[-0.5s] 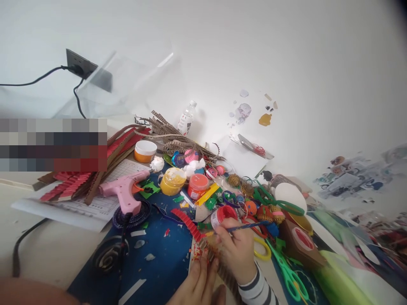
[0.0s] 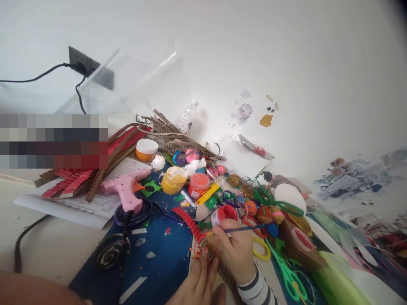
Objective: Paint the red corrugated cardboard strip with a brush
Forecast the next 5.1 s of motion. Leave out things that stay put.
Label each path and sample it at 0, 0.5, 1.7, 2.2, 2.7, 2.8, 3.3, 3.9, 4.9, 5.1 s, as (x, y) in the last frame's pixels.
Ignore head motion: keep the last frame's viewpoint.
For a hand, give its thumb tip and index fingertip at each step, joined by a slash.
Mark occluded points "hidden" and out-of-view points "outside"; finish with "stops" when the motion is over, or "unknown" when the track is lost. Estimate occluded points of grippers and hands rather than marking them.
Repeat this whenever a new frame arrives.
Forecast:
left hand: (216, 295)/(221, 286) (219, 291)/(222, 284) (215, 302)/(222, 286) (215, 296)/(224, 283) (213, 299)/(223, 284) (214, 301)/(223, 285) (217, 297)/(218, 286) (225, 294)/(223, 287) (226, 302)/(225, 291) (225, 303)/(225, 292)

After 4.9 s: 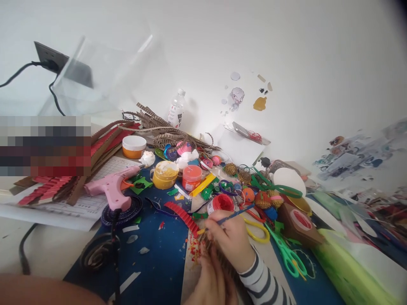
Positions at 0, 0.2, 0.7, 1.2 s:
right hand: (207, 214)/(207, 233) (207, 213)/(208, 234) (209, 210)/(211, 230) (202, 223)/(204, 235)

